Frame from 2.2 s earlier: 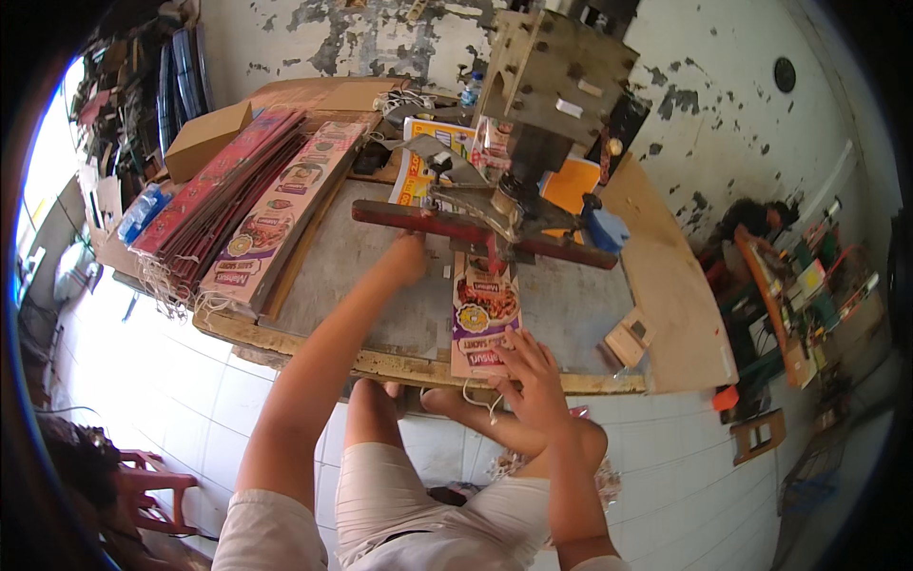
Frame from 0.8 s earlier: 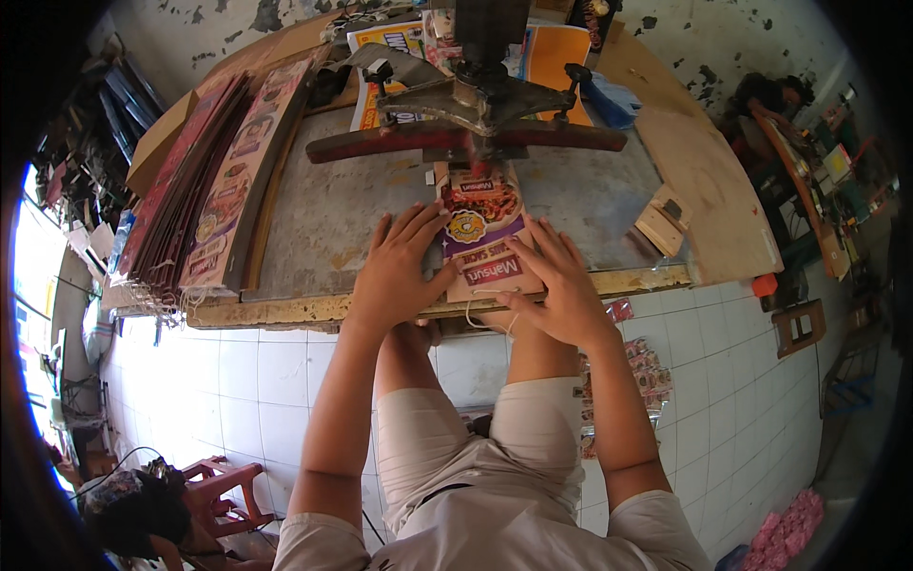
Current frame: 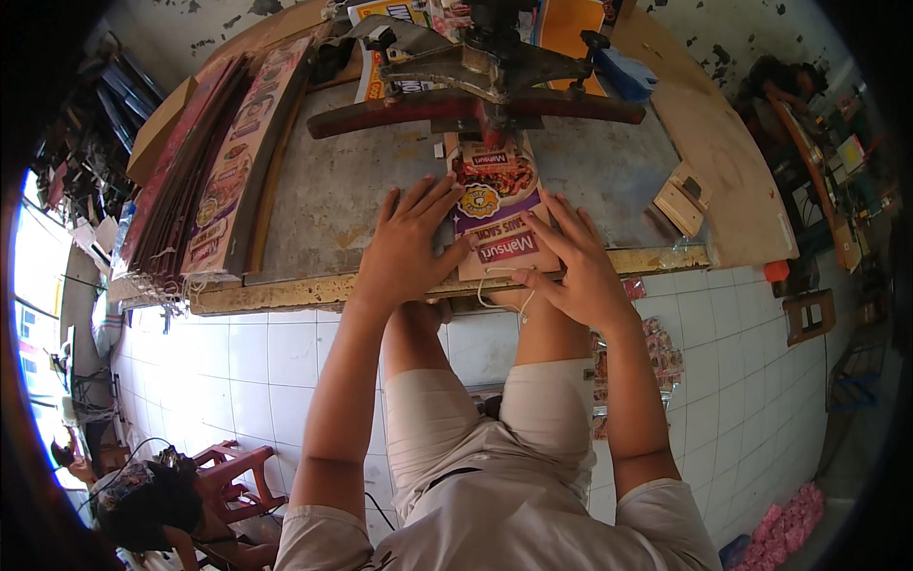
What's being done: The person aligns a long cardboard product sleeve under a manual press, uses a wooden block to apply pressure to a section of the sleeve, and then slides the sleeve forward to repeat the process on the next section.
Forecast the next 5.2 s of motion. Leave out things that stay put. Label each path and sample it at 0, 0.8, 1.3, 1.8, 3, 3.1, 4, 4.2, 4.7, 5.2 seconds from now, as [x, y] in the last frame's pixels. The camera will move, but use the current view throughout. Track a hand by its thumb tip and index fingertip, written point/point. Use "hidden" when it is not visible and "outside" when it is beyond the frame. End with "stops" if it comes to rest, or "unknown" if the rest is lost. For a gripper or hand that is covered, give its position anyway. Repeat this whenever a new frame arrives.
long printed Mahsuri cardboard sleeve: [496, 197] [496, 197] [496, 193] [500, 195] [491, 182] [493, 181] [494, 172] stops
wooden block: [680, 201] [680, 201] [680, 201] [670, 197] [534, 233] stops
left hand: [462, 240]/[457, 186] [461, 242]/[455, 187] [458, 244]/[449, 191] [466, 259]/[456, 203] [467, 257]/[454, 205] [468, 256]/[455, 204] [498, 231]/[479, 180] [480, 181]/[458, 143] [492, 208]/[458, 157] [495, 246]/[498, 213]
right hand: [514, 280]/[528, 216] [510, 281]/[527, 216] [611, 227]/[628, 193] [657, 227]/[665, 207] [657, 252]/[659, 235] [661, 246]/[663, 233] [604, 169]/[610, 138] [574, 173]/[583, 146] [571, 209]/[573, 182] [561, 236]/[555, 208]

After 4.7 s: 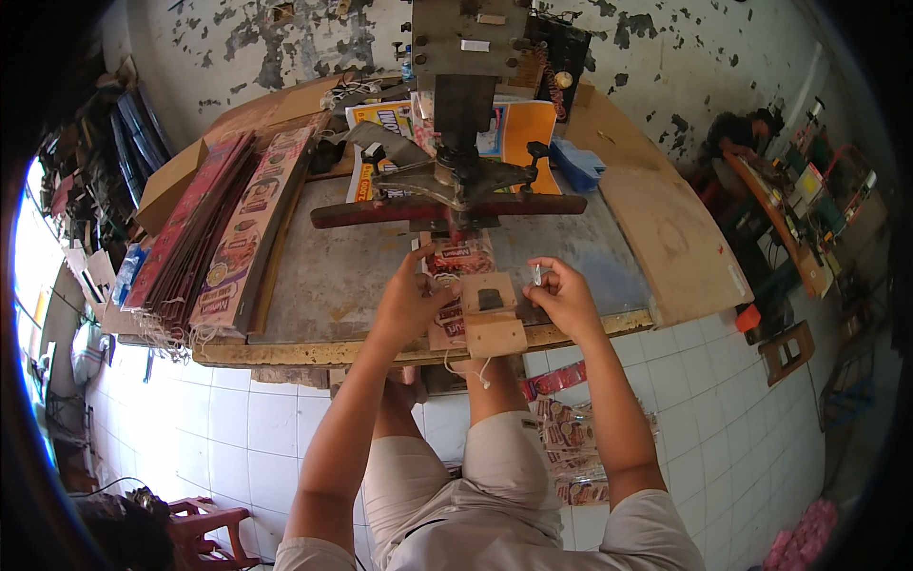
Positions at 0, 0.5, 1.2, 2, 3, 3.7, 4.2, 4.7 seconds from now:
long printed Mahsuri cardboard sleeve: [461, 263] [461, 263] [461, 263] [461, 263] hidden [458, 289] stops
wooden block: [492, 314] [493, 315] [492, 317] [492, 315] [463, 284] [456, 259] stops
left hand: [459, 292]/[432, 250] [461, 323]/[463, 296] [461, 322]/[461, 302] [426, 314]/[424, 283] unknown
right hand: [526, 291]/[528, 268] [516, 313]/[510, 291] [514, 314]/[506, 293] [498, 363]/[497, 330] [475, 328]/[469, 295] [464, 288]/[461, 260] stops

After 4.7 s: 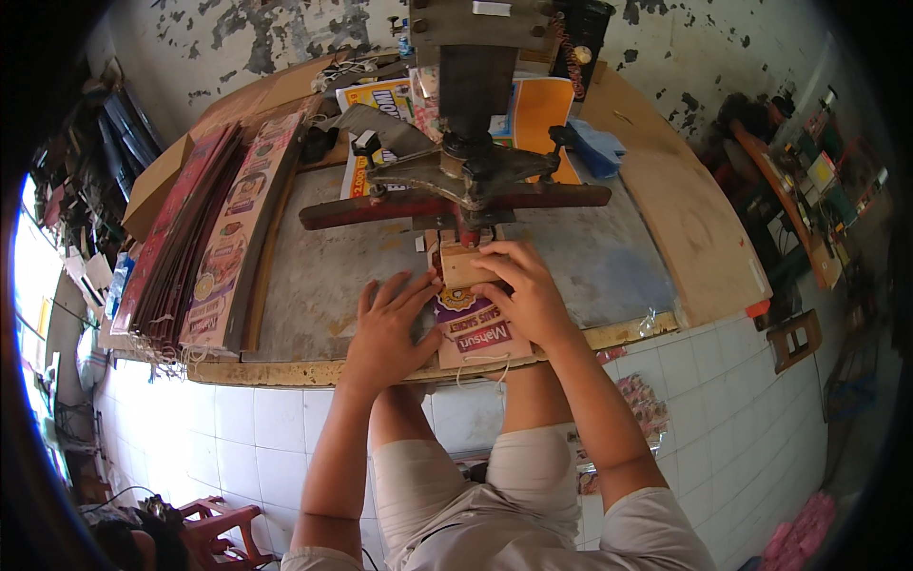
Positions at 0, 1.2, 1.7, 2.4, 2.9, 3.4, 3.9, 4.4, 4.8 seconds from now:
long printed Mahsuri cardboard sleeve: [471, 297] [474, 285] [474, 285] [474, 285] [474, 285] [474, 285] [471, 279] [470, 270] [474, 262]
wooden block: [466, 261] [580, 329] [701, 277] stops
left hand: [434, 331]/[436, 285] [400, 384]/[384, 354] [405, 381]/[384, 362] [401, 381]/[378, 370] [401, 381]/[380, 371] [408, 379]/[386, 368] [414, 377]/[399, 356] [421, 372]/[407, 350] [419, 371]/[404, 347]
right hand: [477, 292]/[478, 262] [586, 373]/[600, 352] [695, 297]/[708, 287] [622, 347]/[627, 316] [623, 345]/[629, 317] [625, 340]/[637, 316] [477, 372]/[489, 326] [476, 357]/[482, 311] [499, 360]/[491, 320]

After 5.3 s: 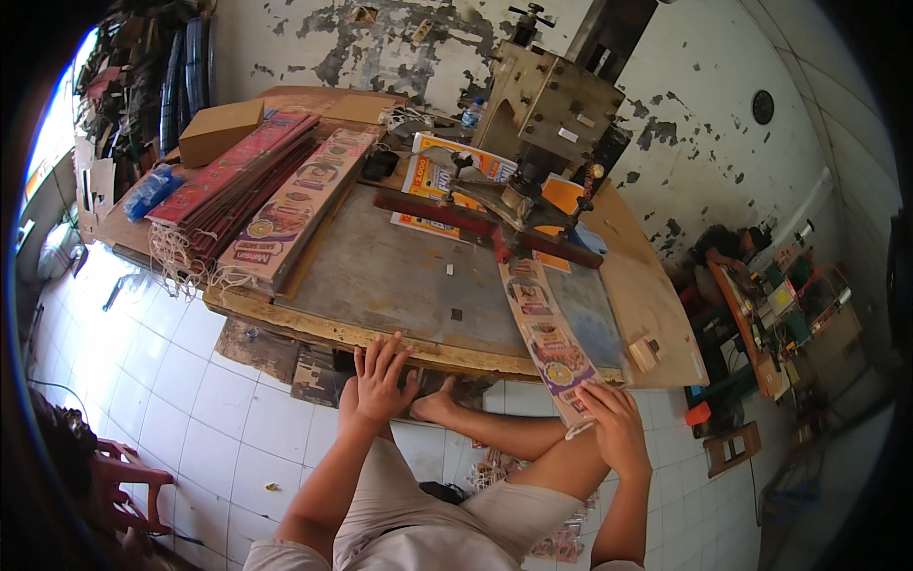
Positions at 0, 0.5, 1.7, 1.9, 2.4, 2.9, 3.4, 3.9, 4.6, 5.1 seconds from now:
long printed Mahsuri cardboard sleeve: [539, 317] [653, 422] hidden hidden hidden hidden hidden hidden hidden hidden
long printed Mahsuri cardboard sleeve: [300, 196] [300, 196] [300, 196] [300, 196] [302, 192] [304, 180] [342, 361] [484, 416] [472, 392] [465, 405]
left hand: [409, 374]/[405, 347] [398, 377]/[394, 349] [380, 375]/[382, 351] [328, 336]/[329, 310] [245, 284]/[239, 263] [220, 233]/[218, 234] [405, 515]/[412, 505] [434, 441]/[444, 410] [457, 341]/[455, 304] [451, 349]/[453, 307]
right hand: [598, 415]/[581, 391] [749, 480]/[757, 471] [531, 459]/[535, 453] [556, 408]/[568, 394] [516, 387]/[530, 367] [518, 387]/[533, 366] [411, 399]/[364, 388] [540, 448]/[515, 400] [499, 429]/[517, 388] [514, 356]/[523, 332]

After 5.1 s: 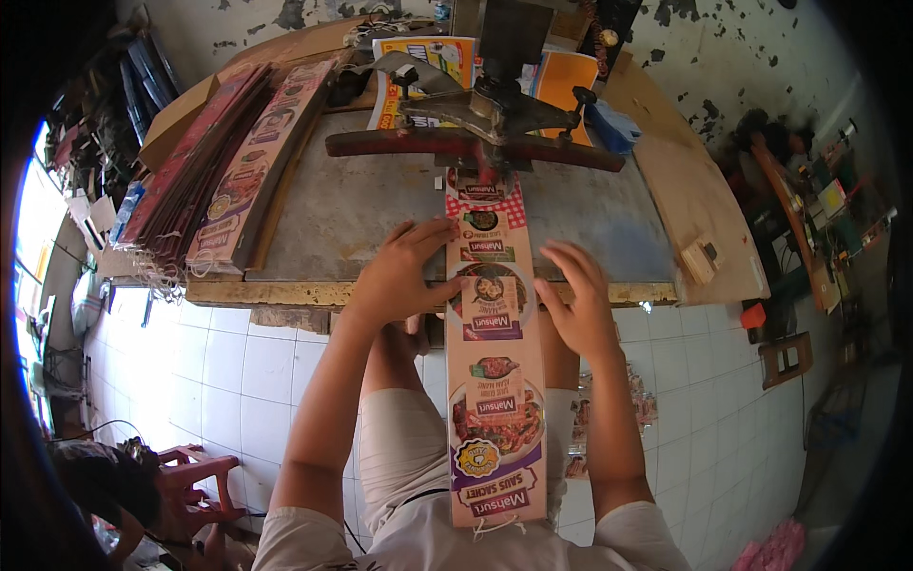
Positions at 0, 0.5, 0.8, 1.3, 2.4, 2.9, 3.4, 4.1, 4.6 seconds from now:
wooden block: [700, 258] [700, 258] [700, 258] [700, 258] [700, 258] [697, 261] [504, 289] stops
left hand: [459, 282]/[455, 230] [462, 283]/[459, 232] [463, 283]/[459, 232] [465, 284]/[459, 231] [463, 283]/[456, 232] [464, 281]/[460, 233] [458, 274]/[457, 233] [453, 275]/[454, 235] [456, 259]/[454, 236]

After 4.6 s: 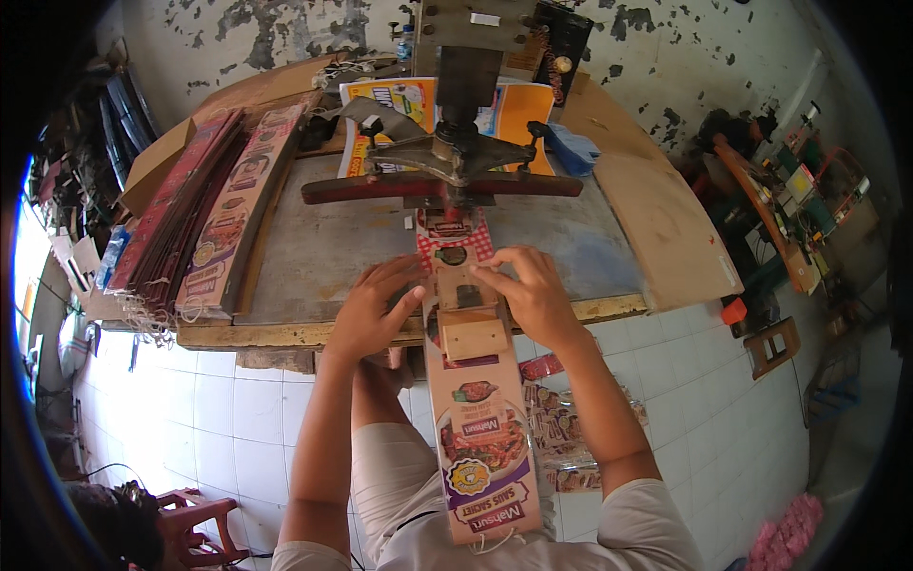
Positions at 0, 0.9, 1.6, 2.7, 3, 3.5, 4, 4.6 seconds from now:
left hand: [424, 295]/[421, 274] [411, 290]/[402, 286] [437, 331]/[445, 299] [438, 322]/[441, 307] [438, 322]/[442, 306] [439, 321]/[441, 304] [415, 318]/[413, 287] [413, 301]/[409, 266]
right hand: [510, 286]/[478, 264] [513, 293]/[495, 281] [498, 317]/[493, 296] [497, 318]/[494, 299] [496, 317]/[494, 298] [494, 316]/[494, 297] [492, 359]/[493, 333] [484, 367]/[480, 338]

